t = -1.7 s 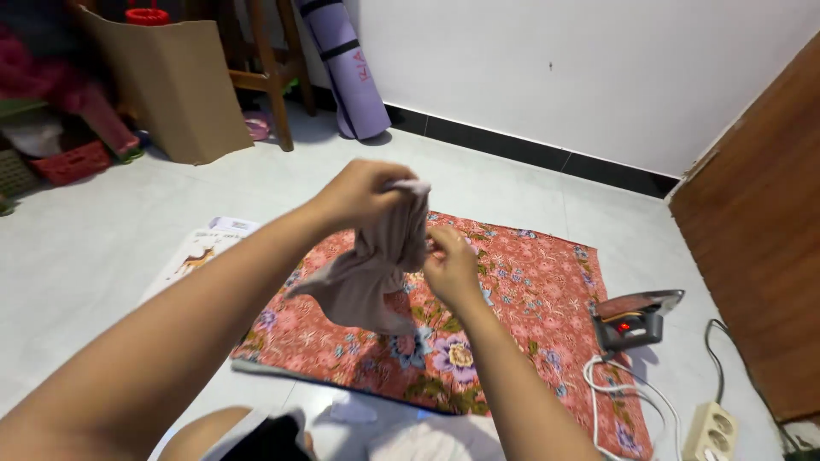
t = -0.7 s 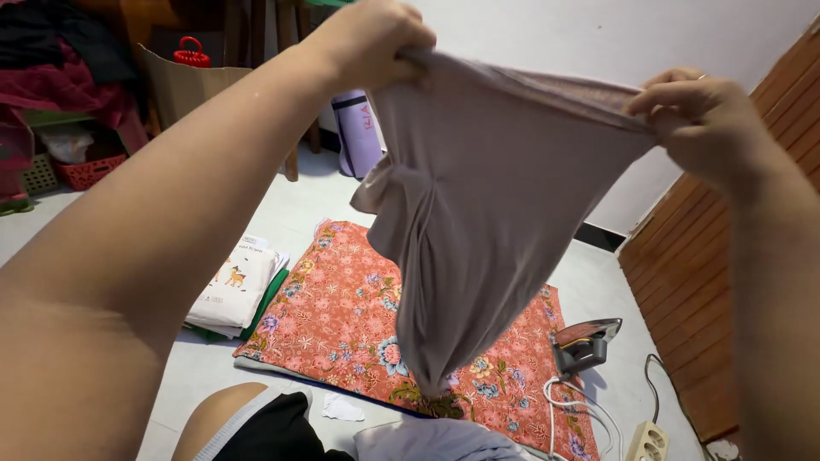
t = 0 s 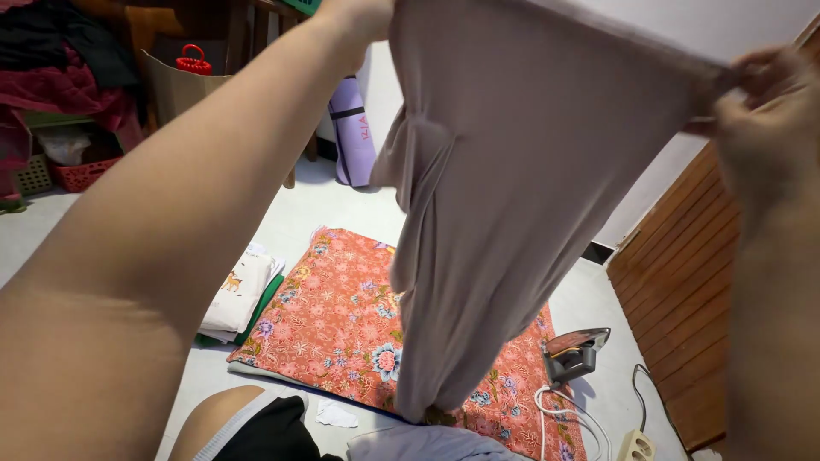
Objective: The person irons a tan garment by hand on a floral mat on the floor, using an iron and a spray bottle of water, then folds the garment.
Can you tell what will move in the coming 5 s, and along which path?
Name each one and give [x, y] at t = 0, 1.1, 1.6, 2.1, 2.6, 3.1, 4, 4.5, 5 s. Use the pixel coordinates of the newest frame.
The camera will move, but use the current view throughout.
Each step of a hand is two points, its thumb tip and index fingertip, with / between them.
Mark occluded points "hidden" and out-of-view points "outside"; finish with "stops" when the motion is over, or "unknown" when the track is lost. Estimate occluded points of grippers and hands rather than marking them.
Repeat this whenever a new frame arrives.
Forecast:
tan garment: [512, 179] [423, 254] [410, 242] [419, 266] [425, 334] [500, 170] [420, 338] [414, 337] [413, 334]
left hand: [390, 15]/[410, 9] [520, 92]/[521, 90] [428, 44]/[413, 64] [258, 84]/[267, 89] [288, 189]/[284, 197] unknown
right hand: [699, 88]/[703, 76] [439, 263]/[454, 254] [483, 306]/[481, 306] [575, 284]/[581, 284] [597, 306]/[594, 307] [638, 191]/[636, 185] [523, 431]/[515, 422] [532, 299]/[536, 286] [557, 305]/[568, 291]

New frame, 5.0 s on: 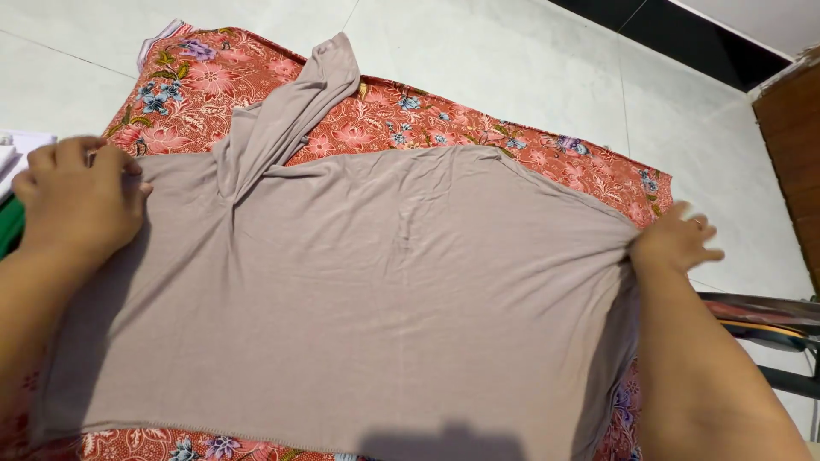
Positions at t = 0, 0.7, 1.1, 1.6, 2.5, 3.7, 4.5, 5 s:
tan garment: [365, 295] [364, 296] [381, 309] stops
left hand: [153, 188]/[134, 168] [328, 199]/[333, 173] outside/[273, 410] outside outside/[770, 459] outside/[35, 222] [487, 419]/[501, 346] [504, 405]/[508, 335]
right hand: [647, 232]/[681, 212] [500, 177]/[520, 150] outside/[458, 401] outside/[635, 446] outside [677, 423]/[649, 428] outside outside

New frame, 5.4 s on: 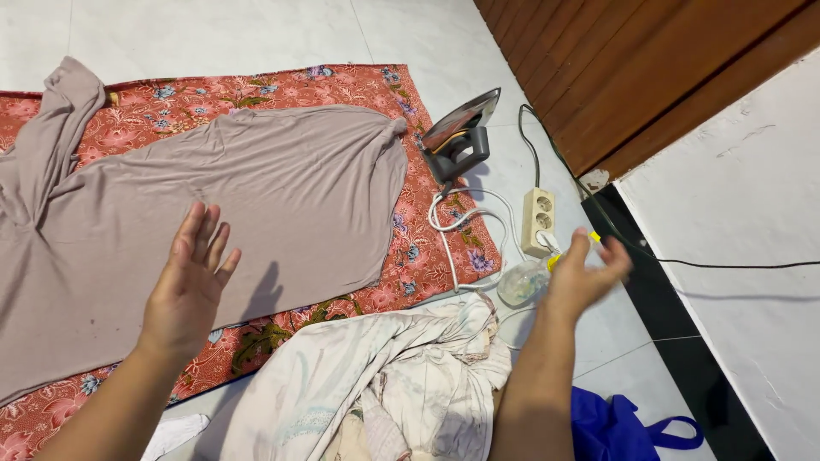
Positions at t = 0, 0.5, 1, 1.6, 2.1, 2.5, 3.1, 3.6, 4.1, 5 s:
tan garment: [160, 224] [160, 224] [160, 224] [204, 255] [131, 277] [156, 258] [30, 269] [30, 275] [16, 270] [15, 275]
dark grey electric iron: [457, 138] [457, 138] [457, 138] [288, 191] [103, 248] [90, 269] [71, 300] [44, 364] outside outside
left hand: [178, 242]/[200, 205] [106, 233]/[135, 196] outside outside outside outside outside outside outside outside
right hand: [581, 231]/[610, 238] [551, 237]/[511, 219] [483, 214]/[475, 216] unknown

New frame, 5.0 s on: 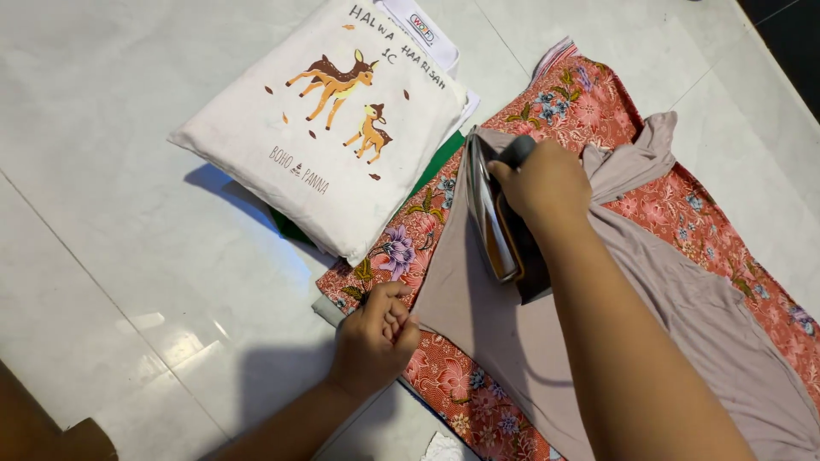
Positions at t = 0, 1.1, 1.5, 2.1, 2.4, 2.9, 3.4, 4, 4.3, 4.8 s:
tan garment: [615, 301] [613, 337] [613, 337] [613, 337] [613, 337] [613, 337] [613, 337] [572, 325] [579, 320] [623, 338]
dark grey electric iron: [506, 211] [689, 315] [688, 357] [714, 325] outside outside outside outside stops
left hand: [412, 316]/[407, 291] [541, 322]/[556, 279] [612, 212]/[618, 211] [630, 210]/[649, 198] [604, 349]/[624, 328] [599, 378]/[629, 349] [669, 291]/[680, 276] [641, 229]/[632, 218] [641, 207]/[649, 198] [615, 284]/[636, 261]
right hand: [494, 168]/[519, 164] [669, 278]/[695, 286] [665, 326]/[693, 338] [692, 307]/[704, 307] outside outside [760, 440]/[761, 441] [748, 301]/[754, 297] [774, 287]/[780, 292] [716, 437]/[742, 450]

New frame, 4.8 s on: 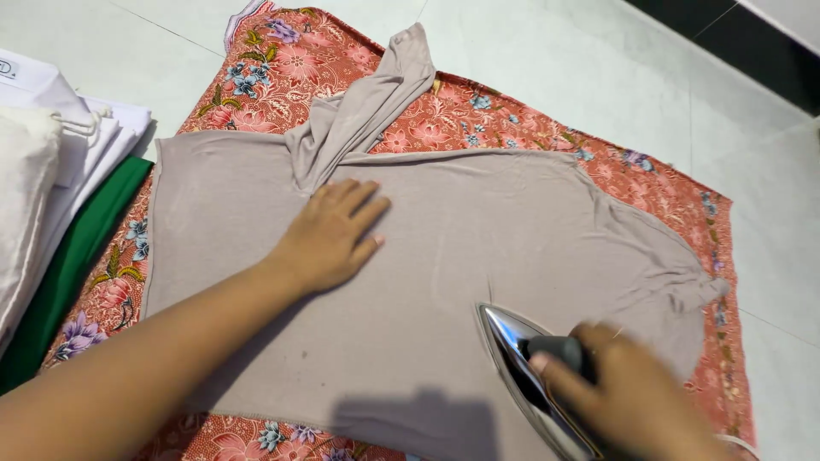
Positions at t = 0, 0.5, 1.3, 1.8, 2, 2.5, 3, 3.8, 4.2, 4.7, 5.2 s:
tan garment: [416, 295] [416, 295] [416, 295] [416, 295] [416, 295] [416, 295] [416, 295] [416, 295] [416, 284] [418, 269] [438, 263]
dark grey electric iron: [545, 378] [561, 190] [472, 180] [594, 261] [528, 376] [638, 403] [817, 416] outside stops
left hand: [380, 244]/[391, 208] [377, 226]/[364, 168] [339, 197]/[348, 167] [365, 201]/[371, 168] [360, 200]/[368, 170] [358, 200]/[367, 171] [428, 272]/[438, 253] outside outside [627, 356]/[628, 341] [641, 288]/[649, 270]
right hand: [543, 345]/[578, 340] [523, 180]/[564, 167] [442, 168]/[472, 154] [570, 232]/[587, 233] [509, 374]/[546, 354] [629, 365]/[649, 362] outside [749, 409]/[763, 411] [633, 377]/[640, 381] [659, 354]/[662, 348] [654, 370]/[650, 354]

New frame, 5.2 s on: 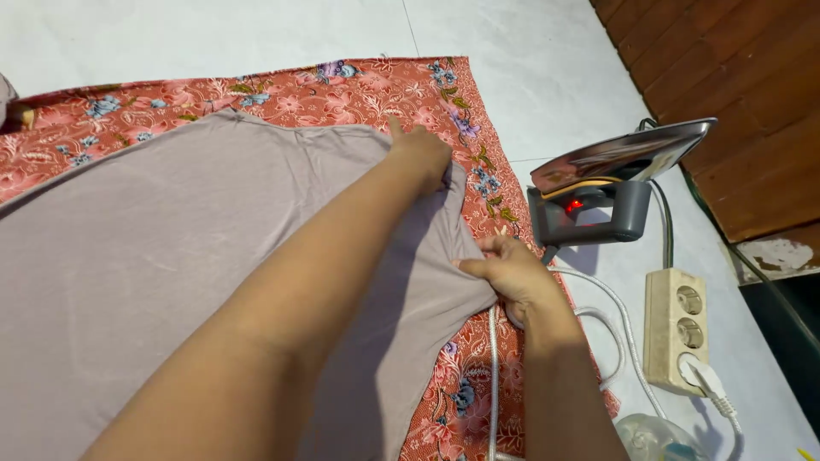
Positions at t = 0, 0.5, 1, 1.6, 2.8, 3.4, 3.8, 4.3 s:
tan garment: [192, 288] [192, 287] [184, 292] [147, 314] stops
dark grey electric iron: [605, 186] [605, 186] [605, 186] [605, 186] [543, 180] [490, 230] [379, 222] [341, 170]
left hand: [436, 182]/[441, 157] [453, 165]/[463, 149] [419, 271]/[417, 251] [382, 438]/[402, 399] [290, 376]/[306, 327] [288, 366]/[297, 313] [281, 365]/[279, 313] [288, 362]/[282, 312]
right hand: [461, 262]/[468, 244] [482, 260]/[492, 236] [479, 227]/[477, 211] [503, 312]/[506, 285] [542, 161]/[570, 163] [462, 189]/[496, 181] [361, 199]/[382, 180] [317, 165]/[339, 139]

